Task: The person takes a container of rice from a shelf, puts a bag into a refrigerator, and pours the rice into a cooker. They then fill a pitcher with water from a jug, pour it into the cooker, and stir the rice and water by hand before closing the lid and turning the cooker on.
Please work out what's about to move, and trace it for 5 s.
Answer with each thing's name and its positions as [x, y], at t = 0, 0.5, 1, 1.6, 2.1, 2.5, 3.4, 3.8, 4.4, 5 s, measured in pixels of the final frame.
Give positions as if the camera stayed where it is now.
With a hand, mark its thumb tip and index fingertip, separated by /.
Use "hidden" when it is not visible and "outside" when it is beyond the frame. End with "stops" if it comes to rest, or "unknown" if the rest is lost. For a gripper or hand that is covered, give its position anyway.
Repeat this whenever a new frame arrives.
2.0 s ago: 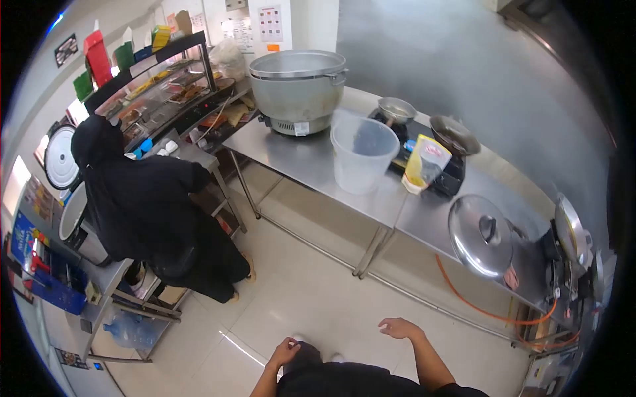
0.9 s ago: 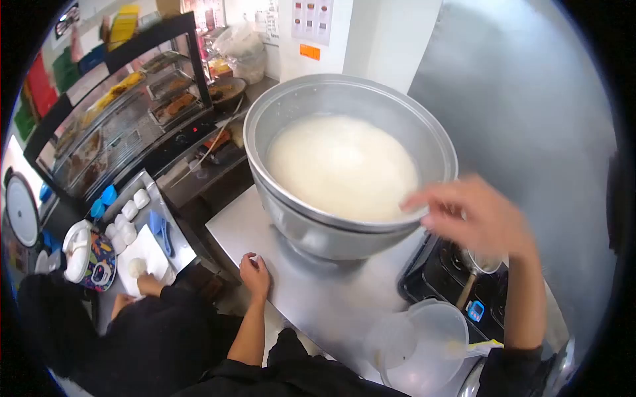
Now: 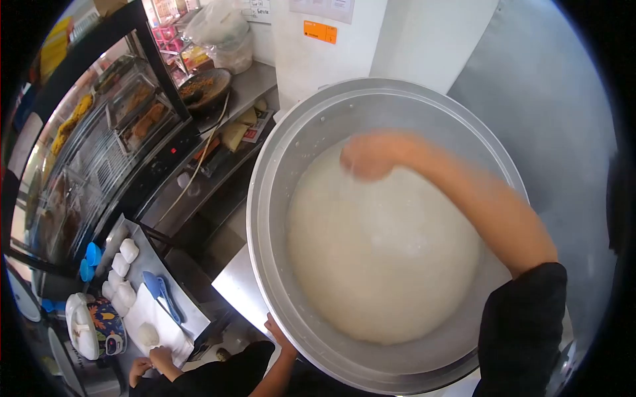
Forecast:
translucent plastic bucket: [453, 394] [453, 394] [453, 394] [453, 394] [453, 394] [453, 394] [453, 394] [452, 393] outside outside
left hand: [297, 316]/[284, 304] [299, 316]/[288, 305] [297, 315]/[289, 304] [193, 345]/[182, 337] [285, 327]/[272, 320] [302, 318]/[289, 309] [362, 362]/[361, 356] [358, 371]/[356, 367] [337, 349]/[335, 345] [340, 346]/[336, 342]
right hand: [365, 168]/[353, 170] [357, 193]/[348, 200] [326, 312]/[325, 303] [433, 227]/[440, 227] [524, 265]/[510, 247] [528, 373]/[539, 353] outside [492, 396]/[494, 385] outside unknown

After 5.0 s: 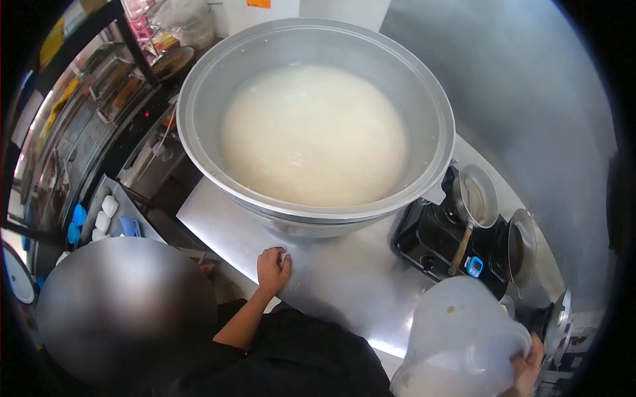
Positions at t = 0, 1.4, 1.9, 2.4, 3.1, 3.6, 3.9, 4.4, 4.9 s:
translucent plastic bucket: [462, 342] [433, 333] stops
domed metal lid with black handle: hidden [486, 339] [521, 351] [566, 334] [558, 194] [554, 156] [556, 102] [458, 52] [341, 63]
left hand: [288, 258]/[284, 253] [330, 314]/[331, 310] [349, 303]/[343, 297] [368, 314]/[353, 295] [283, 159]/[301, 173] [288, 195]/[301, 210] [305, 156]/[326, 163] [290, 166]/[264, 159] [271, 177]/[236, 185]
right hand: [513, 357]/[522, 345] [495, 341]/[494, 344] [522, 372]/[521, 373] unknown

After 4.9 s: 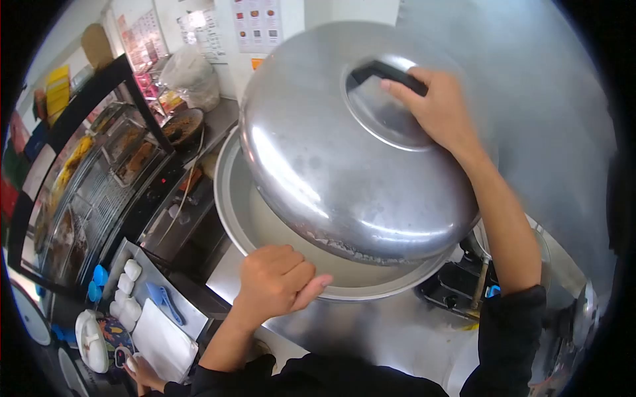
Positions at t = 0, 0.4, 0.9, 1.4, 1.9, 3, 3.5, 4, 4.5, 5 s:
domed metal lid with black handle: [363, 144] [354, 175] [340, 186] [334, 200] [328, 198] stops
left hand: [326, 275]/[294, 283] [309, 270]/[288, 279] [307, 265]/[298, 259] [282, 322]/[272, 325] [261, 271]/[254, 265] [263, 249]/[263, 255] [262, 256]/[259, 254] [261, 255]/[258, 251] [232, 240]/[231, 227] [230, 205]/[248, 196]
right hand: [388, 85]/[408, 94] [358, 116]/[380, 124] [336, 133]/[356, 137] [364, 169]/[366, 144] [442, 366]/[441, 358] [467, 341]/[467, 339] [459, 345]/[459, 344] [442, 344]/[443, 341] [415, 310]/[420, 296] [432, 267]/[422, 246]

